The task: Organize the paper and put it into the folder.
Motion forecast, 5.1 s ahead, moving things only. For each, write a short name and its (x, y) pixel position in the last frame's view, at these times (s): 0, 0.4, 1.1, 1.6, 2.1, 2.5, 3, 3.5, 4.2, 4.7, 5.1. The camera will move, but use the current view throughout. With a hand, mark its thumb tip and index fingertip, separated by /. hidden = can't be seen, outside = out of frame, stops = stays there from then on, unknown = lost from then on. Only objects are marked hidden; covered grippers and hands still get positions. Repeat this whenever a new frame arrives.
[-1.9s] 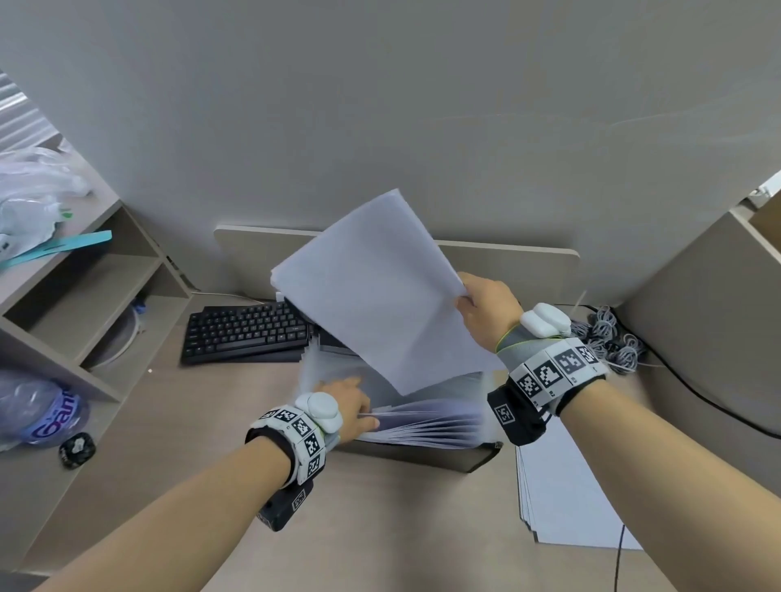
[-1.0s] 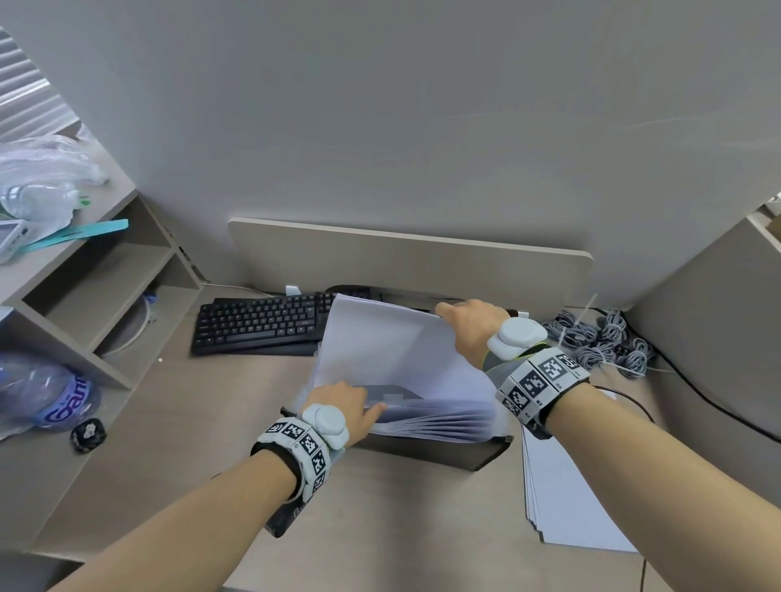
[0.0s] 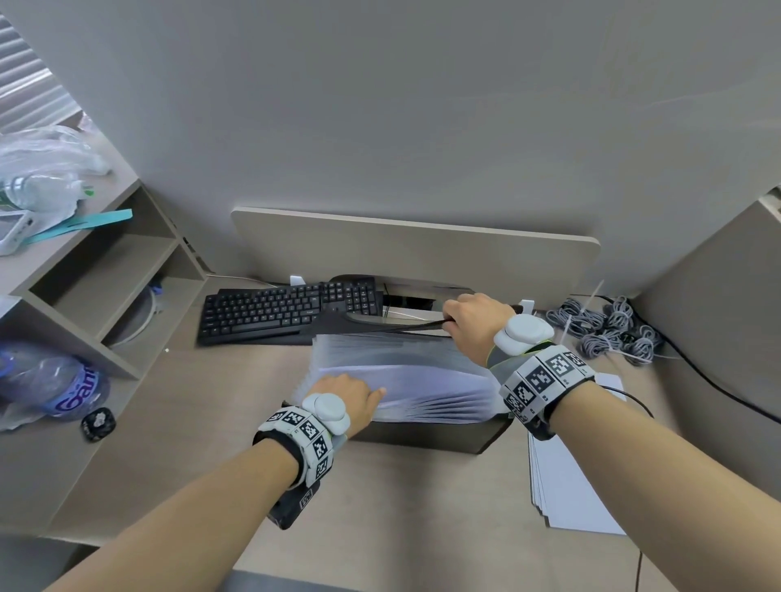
black accordion folder: (405, 393) (380, 427) (365, 466) (347, 462) stops
thin sheaf of white paper: (576, 461) (576, 461) (576, 461) (576, 461) (576, 461) (581, 443) (601, 439) (600, 444) stops
left hand: (381, 388)/(353, 409) (368, 395)/(326, 411) (405, 426)/(400, 403) (531, 450)/(515, 438) (539, 450)/(527, 448) (543, 450)/(535, 447) (559, 420)/(564, 435) (543, 446)/(545, 442) (541, 448)/(539, 439) (539, 446)/(538, 437) (557, 444)/(553, 439)
right hand: (447, 317)/(452, 321) (428, 335)/(436, 344) (457, 388)/(452, 385) (610, 436)/(601, 433) (617, 466)/(602, 453) (605, 468)/(595, 462) (567, 442)/(570, 442) (594, 459)/(580, 428) (589, 472)/(567, 463) (572, 468)/(563, 462) (558, 466)/(567, 463)

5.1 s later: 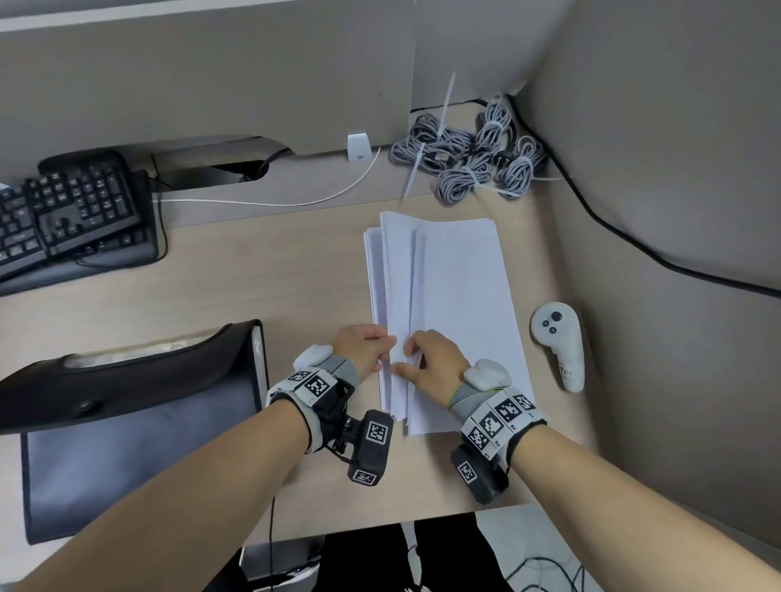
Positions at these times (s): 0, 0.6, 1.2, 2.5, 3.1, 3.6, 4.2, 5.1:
left hand: (395, 338)/(390, 333) (396, 339)/(395, 337) (379, 337)/(371, 320) (393, 339)/(391, 331) (400, 339)/(393, 331) (400, 340)/(395, 334) (406, 341)/(402, 336) (405, 341)/(400, 339)
right hand: (395, 365)/(408, 356) (407, 357)/(416, 359) (414, 348)/(426, 355) (428, 350)/(409, 342) (403, 353)/(413, 350) (419, 353)/(422, 348) (430, 356)/(420, 351) (412, 352)/(419, 355)

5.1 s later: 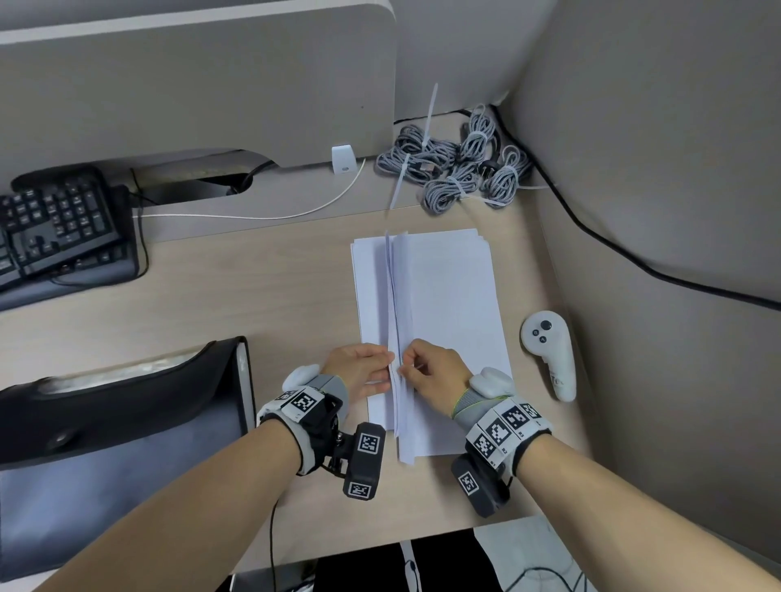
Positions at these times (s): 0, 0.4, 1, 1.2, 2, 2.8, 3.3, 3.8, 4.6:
black accordion folder: (122, 454) (122, 454) (122, 454) (122, 454) (122, 454) (122, 454) (122, 454) (159, 439) (174, 426)
thin sheaf of white paper: (445, 339) (446, 341) (441, 343) (433, 343) (416, 275) (355, 279) (129, 361) (9, 323) outside
left hand: (393, 354)/(389, 351) (385, 357)/(380, 354) (384, 315)/(378, 327) (393, 313)/(381, 338) (338, 297)/(348, 303) (308, 340)/(303, 330) (84, 434)/(104, 471) (21, 387)/(30, 356) (65, 393)/(64, 355)
right hand: (401, 365)/(408, 368) (404, 366)/(409, 370) (390, 364)/(398, 374) (376, 389)/(378, 386) (481, 297)/(490, 300) (419, 294)/(429, 300) (203, 338)/(195, 345) (93, 307)/(94, 298) (69, 261)/(58, 276)

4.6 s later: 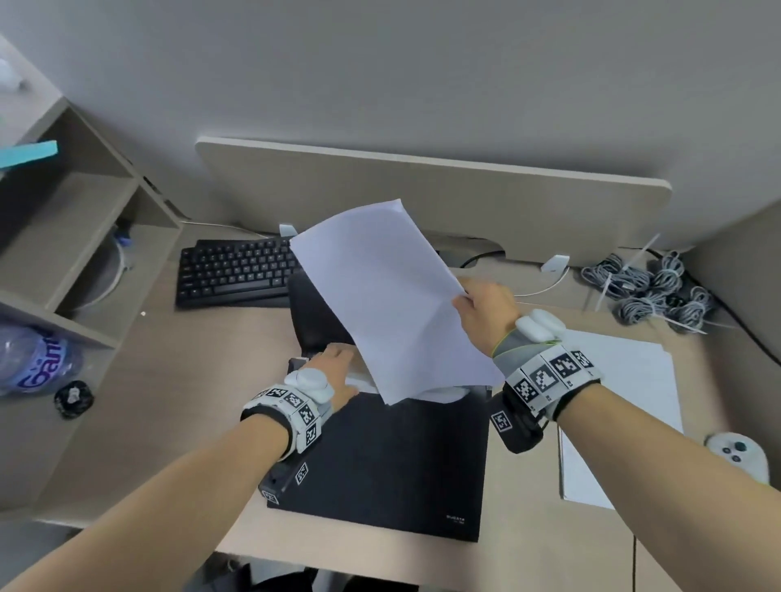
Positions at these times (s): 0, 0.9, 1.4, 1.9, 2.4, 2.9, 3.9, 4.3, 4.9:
black accordion folder: (384, 433) (430, 402) (440, 407) (440, 389) (441, 391) (445, 396) (446, 393) (445, 389) (445, 402)
thin sheaf of white paper: (393, 305) (443, 239) (451, 243) (458, 229) (459, 227) (459, 229) (465, 228) (450, 284) (439, 345)
left hand: (356, 381)/(353, 351) (389, 370)/(375, 370) (412, 410)/(383, 405) (402, 403)/(382, 381) (400, 400)/(419, 391) (435, 403)/(444, 378) (419, 396)/(379, 418) (418, 396)/(387, 403) (420, 395)/(385, 414)
right hand: (463, 296)/(450, 304) (561, 247)/(560, 260) (572, 254)/(575, 267) (581, 247)/(590, 263) (582, 254)/(582, 267) (582, 256)/(580, 267) (583, 255)/(567, 255) (559, 280)/(564, 295) (545, 313)/(520, 311)

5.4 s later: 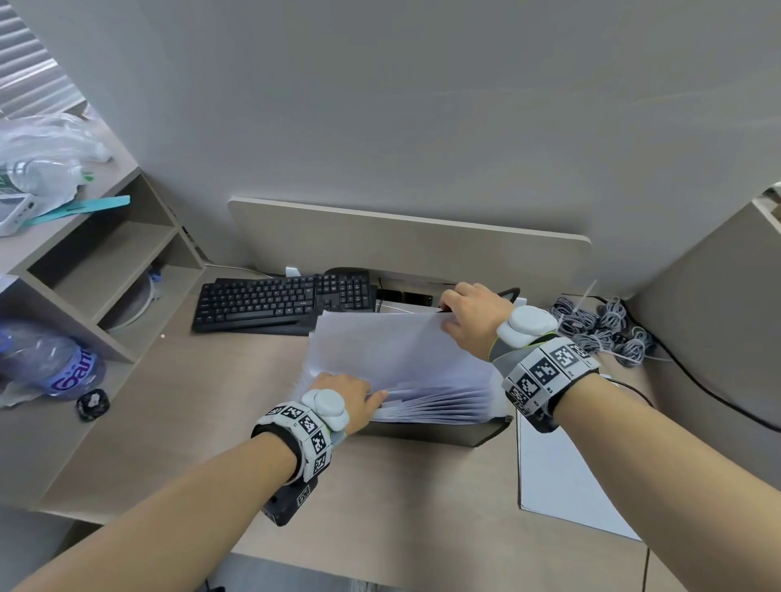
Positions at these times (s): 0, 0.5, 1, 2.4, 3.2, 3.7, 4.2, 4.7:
black accordion folder: (409, 403) (411, 396) (408, 382) (406, 377) (403, 366) stops
left hand: (384, 390)/(356, 406) (386, 408)/(347, 408) (390, 405)/(342, 405) (368, 375)/(362, 382) (430, 407)/(422, 386) (443, 414)/(420, 410) (450, 397)/(426, 407) (454, 388)/(442, 388)
right hand: (445, 318)/(447, 310) (457, 301)/(456, 303) (443, 311)/(460, 307) (439, 288)/(459, 297) (444, 291)/(463, 300) stops

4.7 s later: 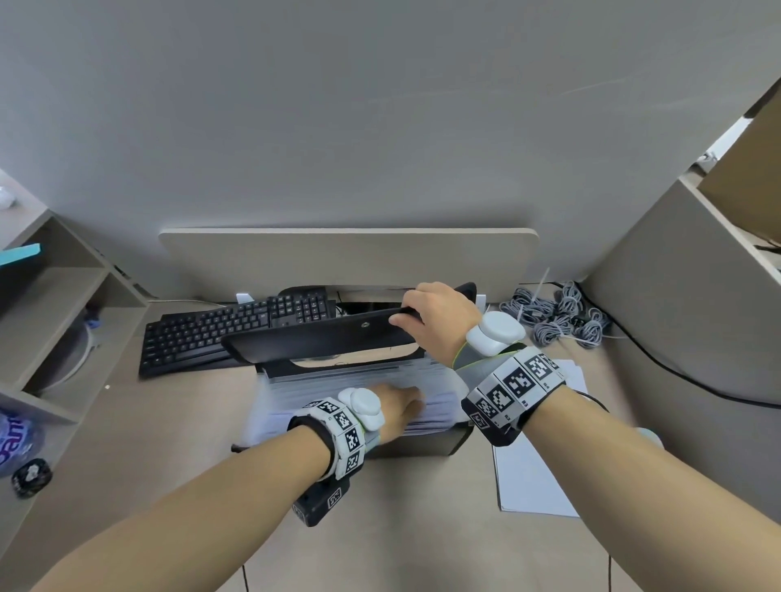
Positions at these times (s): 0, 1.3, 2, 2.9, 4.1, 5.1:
black accordion folder: (358, 386) (334, 466) stops
left hand: (416, 405)/(405, 406) (324, 426)/(319, 406) (487, 428)/(488, 433) (511, 435)/(502, 444) (520, 442)/(522, 435) (510, 444)/(512, 443)
right hand: (393, 314)/(408, 319) (376, 374)/(369, 377) (564, 419)/(556, 413) (536, 429)/(535, 429) (523, 448)/(527, 446) (533, 451)/(536, 451)

